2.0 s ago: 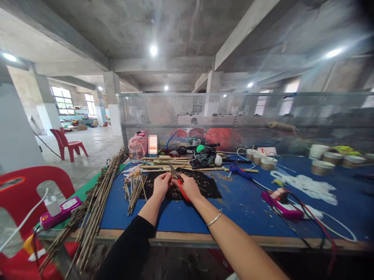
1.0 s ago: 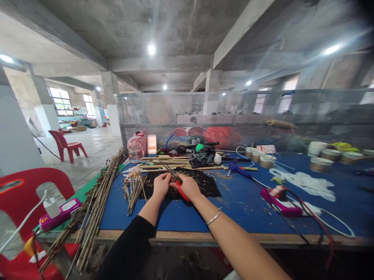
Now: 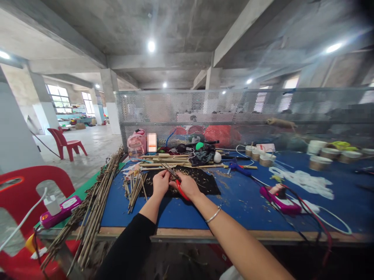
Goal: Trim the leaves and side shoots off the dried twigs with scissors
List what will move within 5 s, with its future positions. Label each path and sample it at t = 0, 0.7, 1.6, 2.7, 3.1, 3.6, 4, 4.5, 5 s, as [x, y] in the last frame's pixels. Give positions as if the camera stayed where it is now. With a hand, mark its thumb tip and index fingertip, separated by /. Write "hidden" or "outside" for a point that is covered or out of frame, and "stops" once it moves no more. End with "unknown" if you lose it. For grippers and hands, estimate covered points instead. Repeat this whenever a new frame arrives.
red-handled scissors: [176, 180] [195, 171] [199, 180] [191, 169] [195, 168] [198, 166] [194, 167] [192, 168] [198, 166]
short twig piece: hidden hidden hidden hidden hidden hidden [183, 171] [178, 170] [172, 168]
right hand: [171, 183]/[175, 176] [193, 177]/[192, 169] [201, 181]/[195, 178] [185, 174]/[185, 170] [188, 172]/[189, 168] [190, 171]/[192, 165] [188, 169]/[189, 167] [184, 172]/[186, 168] [189, 169]/[192, 165]

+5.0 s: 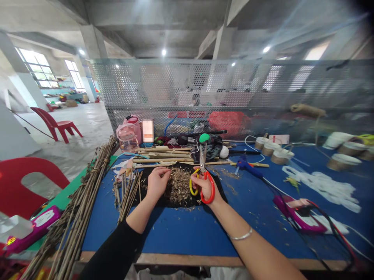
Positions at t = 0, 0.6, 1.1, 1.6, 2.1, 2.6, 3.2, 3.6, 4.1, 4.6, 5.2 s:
red-handled scissors: [203, 173] [193, 175] [199, 173] [196, 174] [196, 172] [196, 173] [189, 178] [187, 180] stops
short twig piece: [170, 172] [182, 176] [184, 178] [185, 180] [183, 177] [184, 178] [178, 175] [179, 177] [182, 177] [179, 175] [178, 174]
left hand: [171, 172]/[171, 172] [183, 174]/[183, 173] [185, 178]/[184, 182] [187, 183]/[188, 186] [183, 178]/[185, 178] [188, 180]/[188, 176] [179, 174]/[178, 172] [181, 178]/[182, 174] [183, 180]/[185, 175] [179, 177]/[181, 173] [179, 177]/[181, 172]
right hand: [192, 177]/[196, 169] [182, 176]/[186, 168] [187, 174]/[191, 168] [184, 177]/[189, 169] [187, 176]/[190, 168] [186, 176]/[189, 170] [180, 183]/[183, 174] stops

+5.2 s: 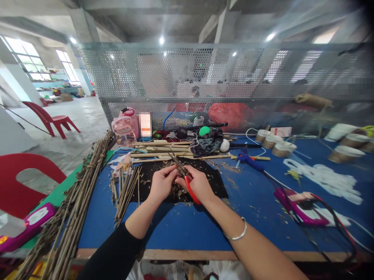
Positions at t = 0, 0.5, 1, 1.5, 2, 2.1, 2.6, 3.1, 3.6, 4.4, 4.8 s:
left hand: [178, 171]/[180, 166] [177, 169]/[178, 166] [178, 170]/[179, 166] [178, 170]/[176, 169] [175, 169]/[171, 164] [174, 169]/[170, 163] [173, 169]/[167, 167] [174, 170]/[169, 167] [176, 171]/[175, 172] stops

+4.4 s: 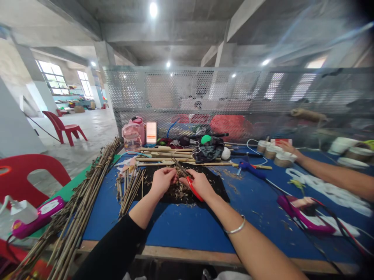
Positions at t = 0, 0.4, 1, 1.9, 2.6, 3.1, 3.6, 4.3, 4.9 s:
red-handled scissors: [186, 177] [186, 178] [185, 177] [184, 178] [190, 176] [196, 172] [202, 166] [207, 164] [217, 162]
left hand: [178, 170]/[177, 172] [179, 170]/[178, 171] [179, 170]/[178, 169] [177, 170]/[169, 169] [148, 178]/[147, 176] [155, 173]/[154, 175] [147, 185]/[141, 186] [189, 183]/[188, 184] [200, 193]/[201, 194]
right hand: [182, 180]/[183, 175] [180, 181]/[182, 176] [179, 183]/[181, 175] [179, 183]/[181, 177] [183, 176]/[185, 173] [188, 170]/[190, 167] [196, 164]/[197, 163] [202, 161]/[203, 160] [213, 157]/[210, 160]

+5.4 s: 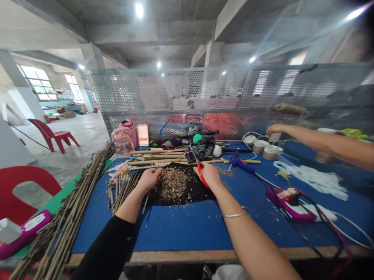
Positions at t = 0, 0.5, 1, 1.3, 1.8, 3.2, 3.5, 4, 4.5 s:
red-handled scissors: [199, 166] [195, 168] [195, 166] [183, 175] [179, 176] stops
thin dried twig: [147, 198] [176, 208] [172, 198] [169, 194] [179, 201] [178, 203] [178, 203] [176, 201] [175, 201]
left hand: [162, 168]/[160, 177] [188, 181]/[189, 191] [179, 174]/[183, 180] [172, 166]/[172, 171] [176, 174]/[174, 177] [175, 174]/[173, 178] [175, 174]/[172, 179] [174, 173]/[175, 177] [173, 173]/[174, 176]
right hand: [195, 168]/[197, 166] [193, 171]/[195, 169] [190, 168]/[193, 167] [174, 176]/[177, 170] [170, 185]/[173, 173] [171, 186]/[174, 173] [172, 185]/[175, 175] [171, 186]/[173, 175] [172, 182]/[175, 181]

